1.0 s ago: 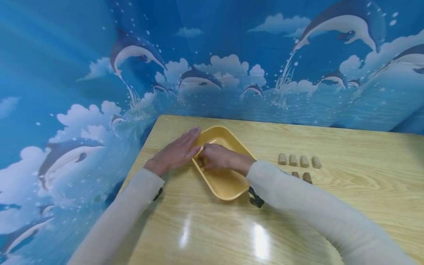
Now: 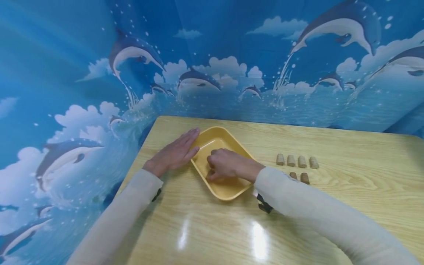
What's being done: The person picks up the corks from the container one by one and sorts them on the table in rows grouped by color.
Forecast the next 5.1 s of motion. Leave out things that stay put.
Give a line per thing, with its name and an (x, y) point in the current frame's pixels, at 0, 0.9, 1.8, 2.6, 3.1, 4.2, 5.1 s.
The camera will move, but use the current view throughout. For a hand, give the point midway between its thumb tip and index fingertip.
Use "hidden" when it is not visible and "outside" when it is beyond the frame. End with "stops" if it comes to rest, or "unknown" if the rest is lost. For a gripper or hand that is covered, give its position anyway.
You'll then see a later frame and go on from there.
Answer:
brown cork: (210, 172) (211, 176) (220, 176) (232, 170) (244, 164) (281, 157) (312, 168)
right hand: (210, 175) (210, 179) (222, 179) (233, 173) (243, 168) (280, 161) (312, 170)

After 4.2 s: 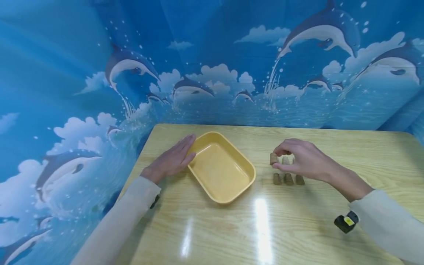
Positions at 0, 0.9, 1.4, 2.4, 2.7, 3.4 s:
brown cork: (274, 158) (304, 167) (311, 174) (313, 178) stops
right hand: (273, 162) (305, 170) (312, 177) (312, 181) stops

